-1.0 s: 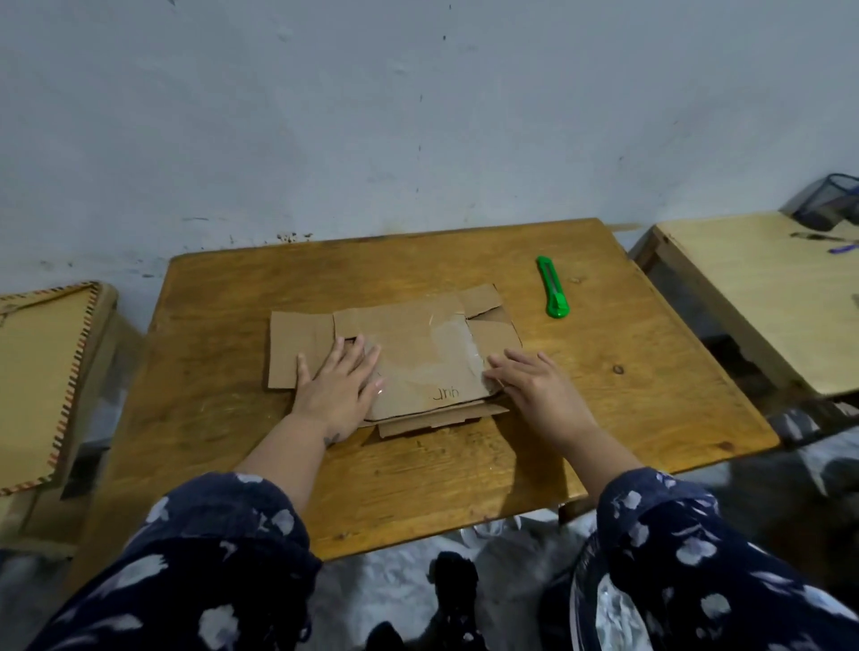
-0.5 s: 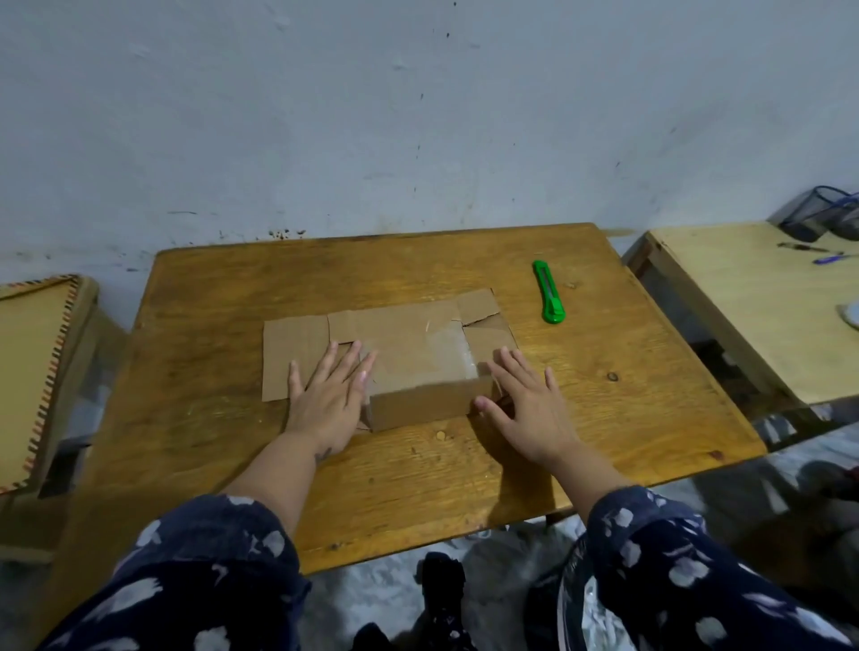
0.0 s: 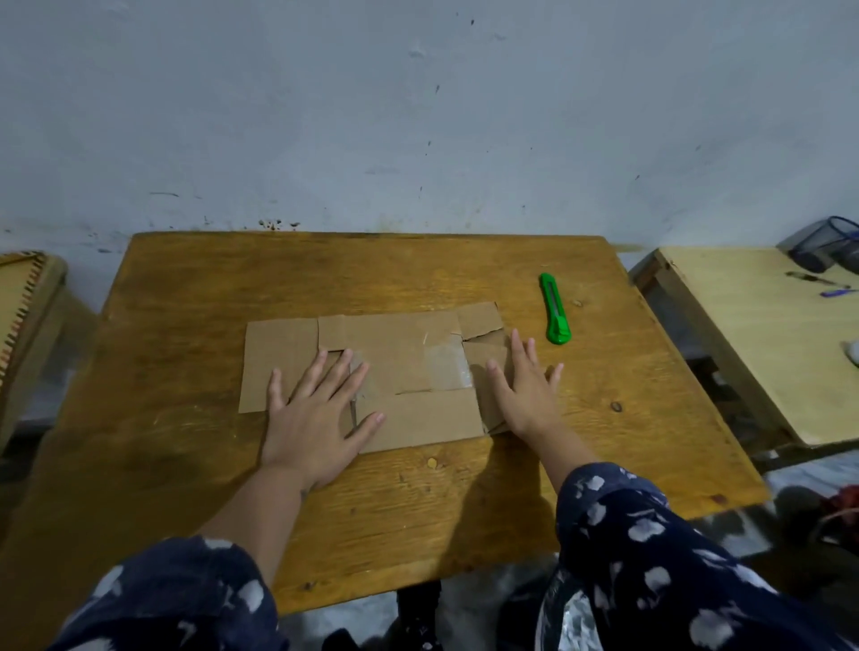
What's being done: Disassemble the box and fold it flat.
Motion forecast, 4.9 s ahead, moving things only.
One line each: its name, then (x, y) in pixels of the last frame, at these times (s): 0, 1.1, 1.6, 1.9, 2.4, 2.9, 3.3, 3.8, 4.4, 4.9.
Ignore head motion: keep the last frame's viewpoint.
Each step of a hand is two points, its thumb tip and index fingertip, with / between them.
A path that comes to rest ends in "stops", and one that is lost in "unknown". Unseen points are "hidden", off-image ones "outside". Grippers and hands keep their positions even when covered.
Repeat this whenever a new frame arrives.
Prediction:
flattened brown cardboard box: (396, 373) (375, 381) (372, 379) (385, 371) (420, 363) (421, 365) (412, 357) (412, 345) (415, 318) (416, 315)
left hand: (380, 409)/(367, 358) (331, 386)/(314, 345) (278, 393)/(229, 349) (297, 358)/(295, 333) (389, 350)/(385, 331) (420, 375)/(404, 346) (409, 376)/(402, 337) (399, 311)/(397, 284) (408, 297)/(398, 265) (411, 293)/(400, 266)
right hand: (492, 358)/(515, 329) (411, 374)/(425, 336) (425, 366)/(429, 329) (448, 349)/(451, 313) (455, 344)/(458, 312) (450, 348)/(456, 313) (424, 354)/(434, 327) (425, 319)/(442, 289) (423, 304)/(433, 271) (422, 310)/(432, 284)

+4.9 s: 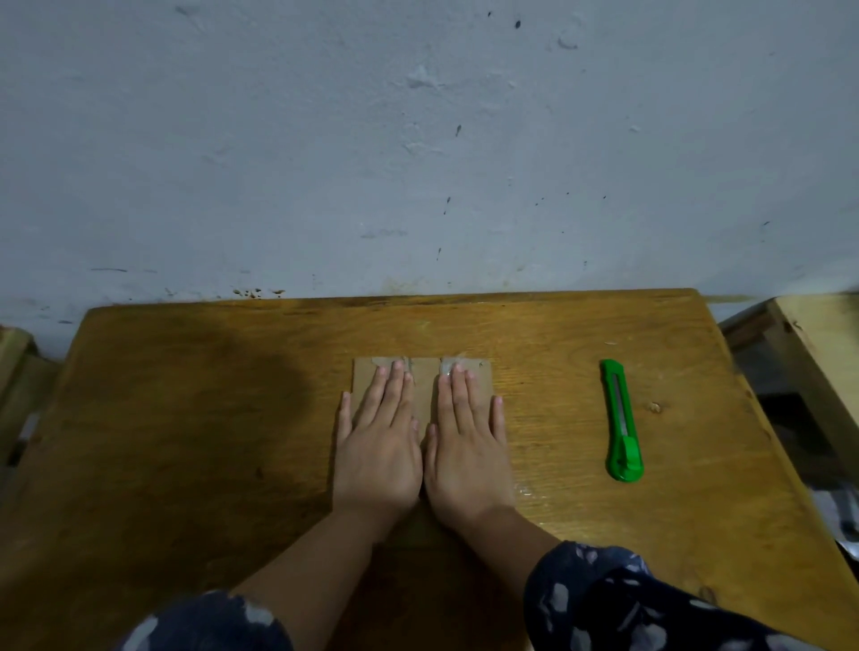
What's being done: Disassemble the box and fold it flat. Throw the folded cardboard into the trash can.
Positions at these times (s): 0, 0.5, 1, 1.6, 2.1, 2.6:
flattened brown cardboard box: (424, 436) (429, 449) (449, 584) outside outside outside
left hand: (416, 416)/(407, 364) (406, 409)/(376, 360) (425, 549)/(405, 490) outside outside outside
right hand: (433, 425)/(450, 379) (468, 412)/(487, 366) (504, 551)/(520, 491) outside outside outside

